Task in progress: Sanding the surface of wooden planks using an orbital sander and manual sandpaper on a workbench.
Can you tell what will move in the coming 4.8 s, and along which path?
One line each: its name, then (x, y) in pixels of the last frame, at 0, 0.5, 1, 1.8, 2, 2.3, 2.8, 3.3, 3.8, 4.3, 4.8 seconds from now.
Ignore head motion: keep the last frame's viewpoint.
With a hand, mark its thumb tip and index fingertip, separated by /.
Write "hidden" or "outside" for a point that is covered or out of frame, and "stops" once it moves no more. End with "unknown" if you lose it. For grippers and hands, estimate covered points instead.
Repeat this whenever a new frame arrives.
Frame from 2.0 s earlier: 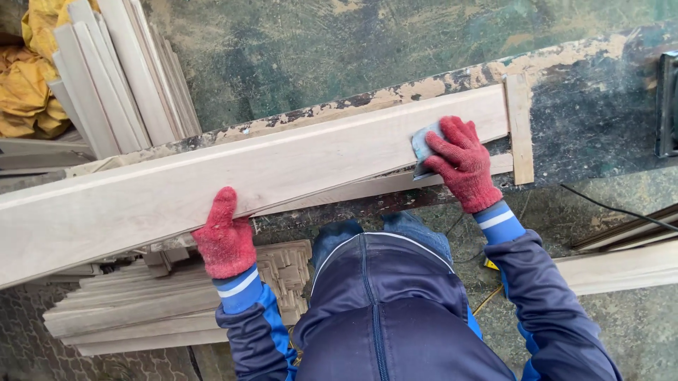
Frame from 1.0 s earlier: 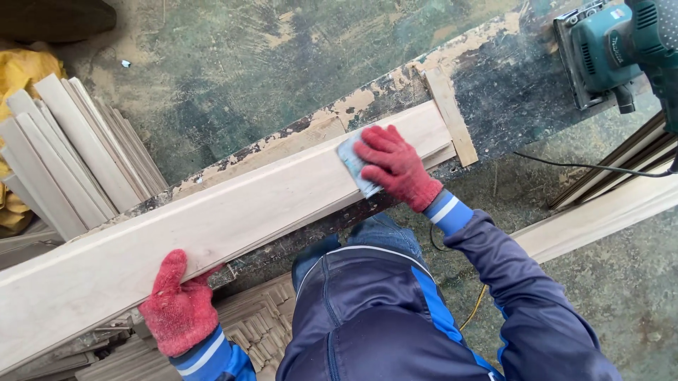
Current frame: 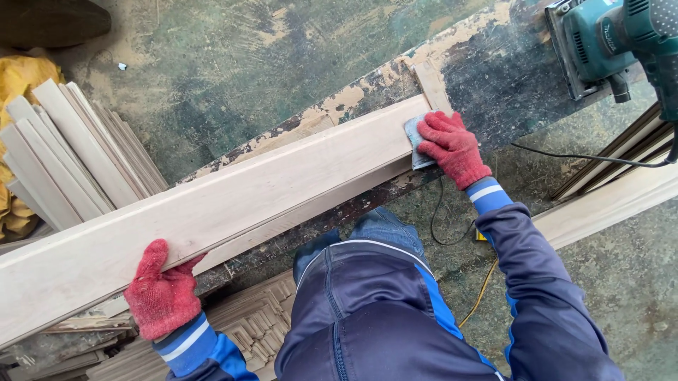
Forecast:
long pale wooden plank: (212, 210) (192, 221) (209, 216) (247, 230) (273, 216) (229, 239) (197, 250) (131, 283) (114, 293) (115, 293) (124, 284)
light blue sandpaper piece: (420, 142) (386, 147) (346, 149) (332, 176) (311, 193) (306, 188) (220, 241) (71, 345) (67, 350) (98, 321) (60, 356)
left hand: (154, 253)/(158, 251) (177, 257)/(158, 249) (178, 257)/(162, 247) (231, 253)/(233, 248) (251, 244)/(258, 238) (219, 268)/(220, 283) (100, 350)/(109, 344) (97, 335)/(106, 332) stops
right hand: (415, 150)/(416, 129) (381, 155)/(382, 133) (345, 150)/(345, 131) (334, 178)/(327, 161) (313, 198)/(303, 180) (309, 186)/(291, 169) (221, 242)/(201, 220) (75, 342)/(55, 334) (66, 349)/(55, 338) (97, 326)/(92, 306) (61, 357)/(52, 345)

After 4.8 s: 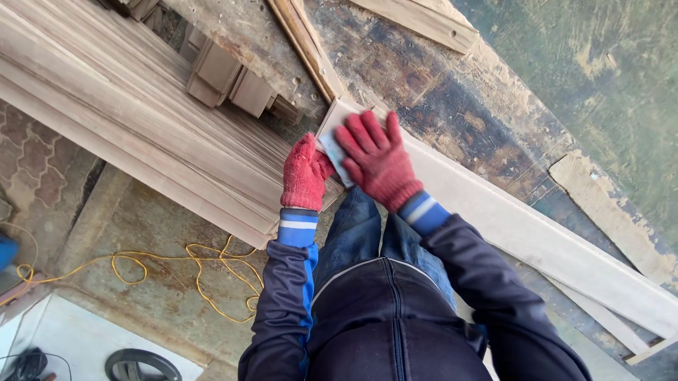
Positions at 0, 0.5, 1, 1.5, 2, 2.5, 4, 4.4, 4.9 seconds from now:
long pale wooden plank: (493, 217) (511, 221) (510, 224) (512, 233) (503, 227) (501, 228) (572, 269) (573, 265) (563, 265)
light blue sandpaper piece: (338, 156) (349, 146) (425, 194) (457, 221) (341, 156) (345, 134) (520, 242) (627, 302) (550, 269)
left hand: (307, 137)/(312, 137) (311, 132)/(311, 131) (318, 132)/(315, 133) (317, 135)/(314, 135) (306, 134)/(307, 133) (311, 137)/(312, 137) (487, 187)/(489, 159) (538, 209)/(531, 179) (536, 210)/(532, 179)
right hand: (343, 162)/(340, 129) (353, 154)/(355, 121) (423, 193)/(430, 171) (452, 221)/(458, 199) (345, 161)/(347, 134) (344, 141)/(348, 108) (516, 244)/(543, 227) (618, 299)/(639, 287) (546, 272)/(560, 253)

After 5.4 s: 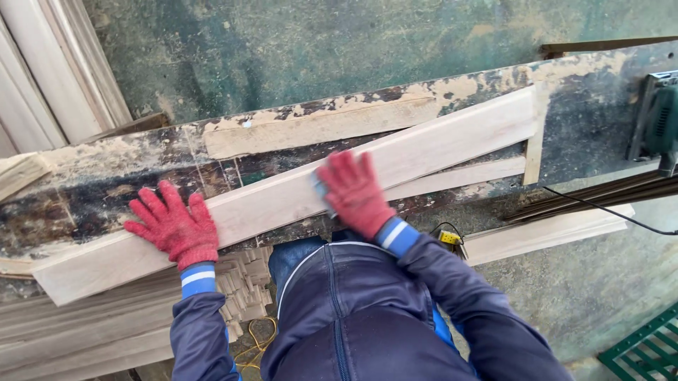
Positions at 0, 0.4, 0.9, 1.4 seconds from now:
long pale wooden plank: (302, 190) (309, 183) (306, 184) (321, 182)
light blue sandpaper piece: (324, 190) (500, 105) (354, 177) (407, 155)
left hand: (200, 196)/(164, 184) (197, 195)/(166, 183) (197, 190)/(164, 178) (305, 166)/(277, 143)
right hand: (331, 193)/(324, 166) (498, 108)/(517, 81) (357, 179)/(359, 151) (407, 160)/(412, 132)

